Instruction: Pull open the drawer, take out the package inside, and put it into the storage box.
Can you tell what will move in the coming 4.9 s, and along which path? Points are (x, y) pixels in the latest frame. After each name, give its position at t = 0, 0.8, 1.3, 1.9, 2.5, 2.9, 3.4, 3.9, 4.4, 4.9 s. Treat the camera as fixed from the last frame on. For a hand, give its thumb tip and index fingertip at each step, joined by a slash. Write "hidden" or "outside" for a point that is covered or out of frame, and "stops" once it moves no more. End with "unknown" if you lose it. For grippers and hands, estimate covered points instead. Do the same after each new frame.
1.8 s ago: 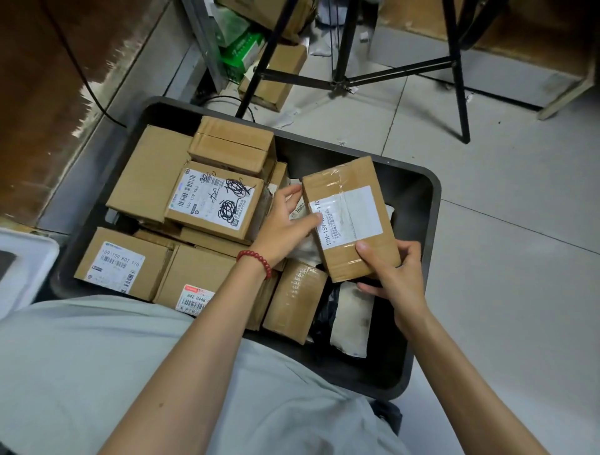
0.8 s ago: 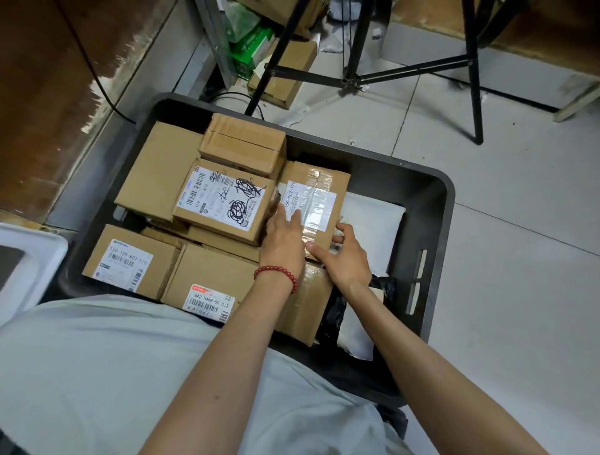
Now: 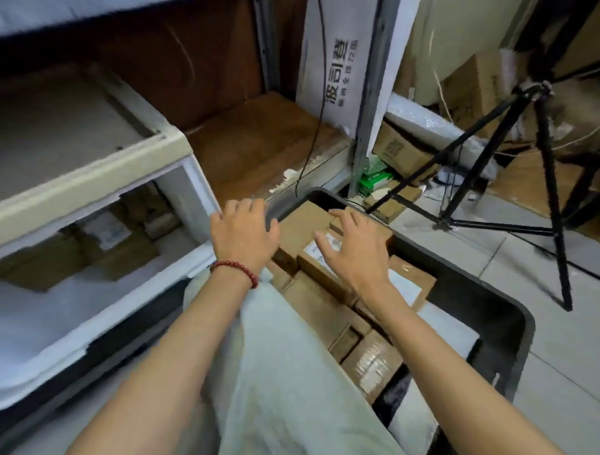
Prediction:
large cardboard box with long shipping label: (114, 241) (114, 241) (114, 241) (112, 240) (112, 242) (111, 243) (119, 251) (119, 255) (112, 248) (98, 261)
left hand: (275, 217)/(265, 206) (86, 310)/(59, 297) (117, 280)/(81, 260) (124, 256)/(104, 251) (90, 240)/(83, 261) (75, 249)/(73, 261) (93, 263)/(86, 264) (93, 261)/(84, 277) (88, 245)/(106, 261) (69, 260)/(76, 275)
right hand: (315, 229)/(329, 209) (117, 288)/(135, 250) (124, 259)/(142, 237) (137, 251)/(136, 247) (118, 237)/(137, 233) (123, 237)/(127, 228) (135, 246)/(137, 236) (137, 257)/(144, 240) (127, 255)/(136, 234) (110, 240)/(118, 234)

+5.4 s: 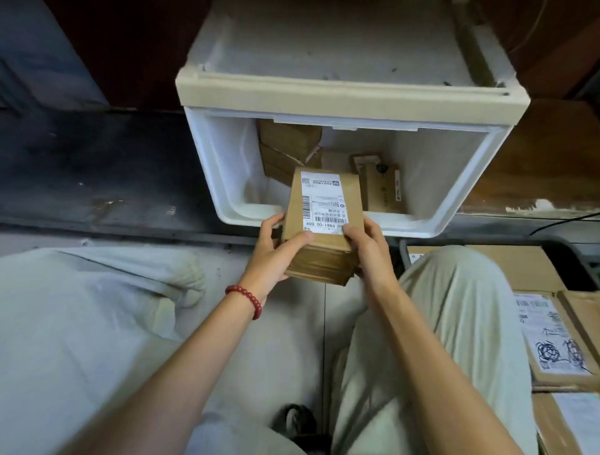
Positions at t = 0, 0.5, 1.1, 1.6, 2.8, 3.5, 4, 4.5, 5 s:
large cardboard box with long shipping label: (322, 221) (270, 238) (233, 240) (273, 223) outside outside outside outside outside
left hand: (311, 230)/(293, 210) (261, 294)/(237, 242) (234, 269)/(212, 231) (245, 258)/(241, 222) (508, 234)/(473, 142) outside outside outside (556, 227)/(548, 194)
right hand: (341, 224)/(344, 211) (295, 272)/(311, 249) (282, 260)/(278, 235) (336, 221)/(312, 224) outside outside outside outside (574, 243)/outside

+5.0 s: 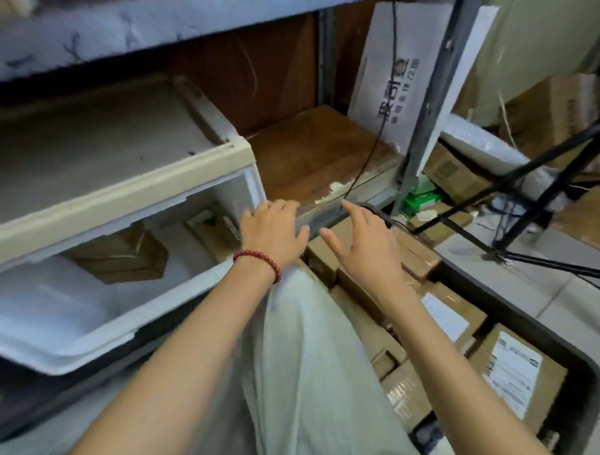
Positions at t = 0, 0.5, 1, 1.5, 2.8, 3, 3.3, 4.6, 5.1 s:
small flat box with green sticker: (221, 238) (221, 238) (210, 234) (140, 267) (94, 321) (92, 331) (105, 330) (336, 229) (327, 260)
left hand: (310, 220)/(298, 198) (105, 301)/(89, 282) (131, 291)/(116, 275) (138, 309)/(95, 276) (77, 336)/(56, 337) (67, 338)/(39, 350) (98, 348)/(21, 346) (331, 229)/(312, 192) (313, 252)/(319, 227)
right hand: (322, 227)/(343, 198) (153, 279)/(161, 243) (195, 259)/(223, 227) (160, 293)/(144, 244) (126, 306)/(119, 282) (144, 298)/(141, 296) (137, 326)/(142, 289) (341, 243)/(358, 213) (332, 269)/(348, 245)

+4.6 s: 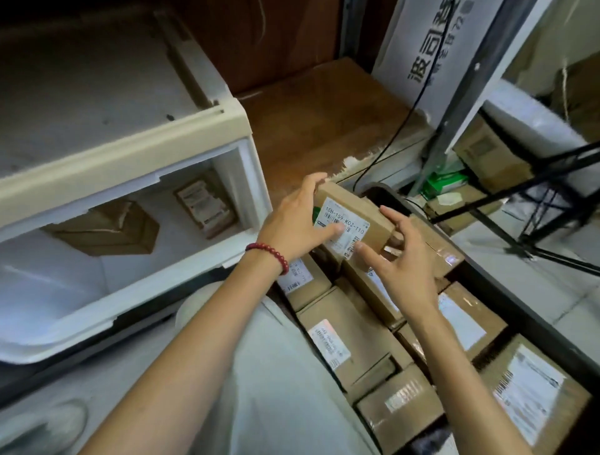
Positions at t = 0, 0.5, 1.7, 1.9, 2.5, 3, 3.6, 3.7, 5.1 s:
small flat box with green sticker: (351, 223) (336, 252) (321, 252) (320, 252) (320, 257) hidden hidden hidden hidden
left hand: (345, 225)/(326, 175) (321, 242)/(329, 214) (318, 261)/(317, 241) (312, 259)/(312, 239) (297, 241)/(293, 228) (170, 255)/(153, 236) (57, 312)/(29, 276) (61, 311)/(35, 278) unknown
right hand: (356, 243)/(380, 207) (341, 265)/(361, 238) (326, 277)/(335, 265) (327, 276)/(336, 262) (323, 257)/(333, 238) (225, 238)/(238, 215) (116, 281)/(135, 233) (120, 283)/(140, 234) unknown

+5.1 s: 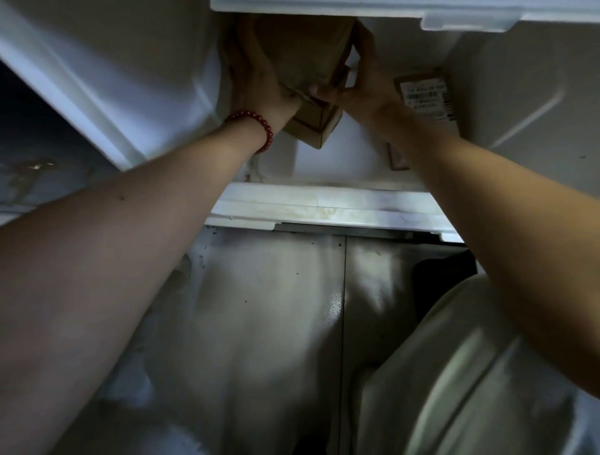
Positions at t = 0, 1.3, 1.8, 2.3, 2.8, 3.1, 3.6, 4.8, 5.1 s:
cardboard box with wraparound barcode label: hidden (345, 244) (271, 235) (289, 242) (296, 263) (294, 232) hidden outside outside

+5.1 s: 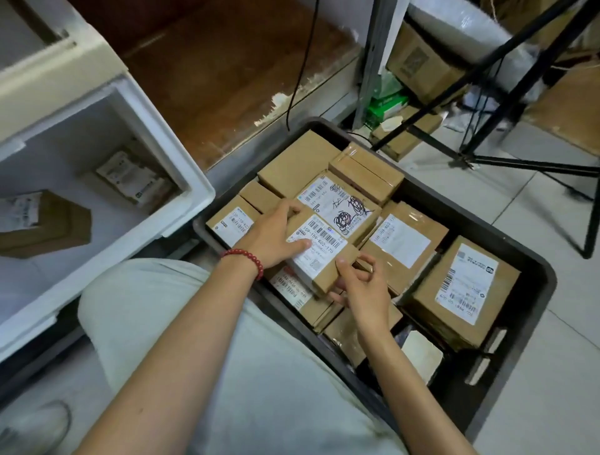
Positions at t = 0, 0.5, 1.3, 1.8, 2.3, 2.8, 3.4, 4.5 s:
cardboard box with wraparound barcode label: (317, 248) (305, 246) (283, 250) stops
small box with red-marked white label: (30, 219) (30, 219) (30, 219) (30, 219) (26, 214) (55, 219) (51, 259) (50, 306)
left hand: (311, 243)/(301, 209) (298, 227)/(291, 200) (28, 267)/outside (24, 269)/outside (43, 251)/outside (57, 254)/(5, 249) (36, 303)/outside (4, 366)/outside
right hand: (339, 256)/(355, 251) (327, 252)/(355, 240) (77, 234)/(92, 190) (48, 261)/(50, 212) (48, 244)/(51, 202) (55, 230)/(60, 206) (43, 285)/(40, 244) (58, 337)/(66, 296)

